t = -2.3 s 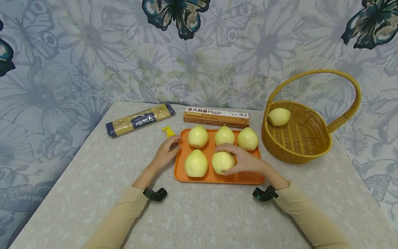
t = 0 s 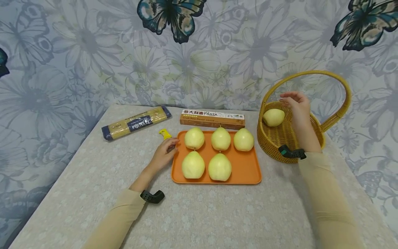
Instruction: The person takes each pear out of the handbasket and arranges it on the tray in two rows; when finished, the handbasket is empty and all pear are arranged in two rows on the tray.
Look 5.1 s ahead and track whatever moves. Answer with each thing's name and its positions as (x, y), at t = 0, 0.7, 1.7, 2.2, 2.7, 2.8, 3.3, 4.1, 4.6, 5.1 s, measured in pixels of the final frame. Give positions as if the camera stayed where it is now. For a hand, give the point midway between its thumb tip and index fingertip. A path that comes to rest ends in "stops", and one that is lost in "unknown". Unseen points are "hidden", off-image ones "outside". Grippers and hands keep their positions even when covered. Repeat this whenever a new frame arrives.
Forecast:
pale yellow pear: (274, 118) (274, 118) (272, 118) (273, 119) (276, 114) (280, 111) (283, 105) (278, 112) (249, 162) (246, 167)
right hand: (278, 95) (276, 98) (265, 112) (265, 116) (270, 108) (274, 106) (278, 101) (272, 110) (243, 160) (239, 169)

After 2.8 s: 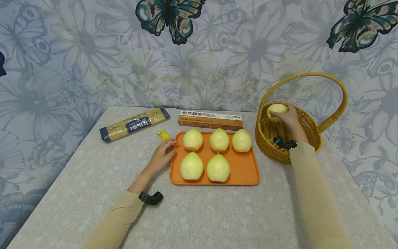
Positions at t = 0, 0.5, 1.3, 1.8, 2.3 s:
pale yellow pear: (277, 112) (280, 106) (276, 113) (248, 163) (245, 168)
right hand: (271, 107) (275, 102) (270, 111) (241, 160) (237, 169)

